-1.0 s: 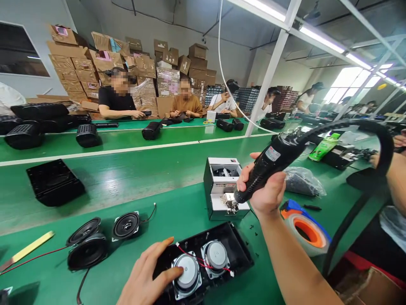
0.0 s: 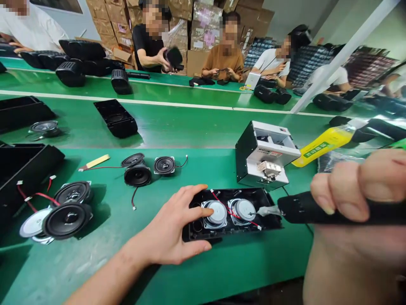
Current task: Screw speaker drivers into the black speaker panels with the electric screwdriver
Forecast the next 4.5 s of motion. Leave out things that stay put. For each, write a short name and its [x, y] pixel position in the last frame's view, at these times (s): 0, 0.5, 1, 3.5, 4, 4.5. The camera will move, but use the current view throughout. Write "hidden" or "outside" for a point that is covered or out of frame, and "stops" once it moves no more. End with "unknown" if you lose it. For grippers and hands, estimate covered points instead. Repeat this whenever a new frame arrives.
black electric screwdriver: [334, 172] [303, 202] [296, 199] hidden hidden [260, 210]

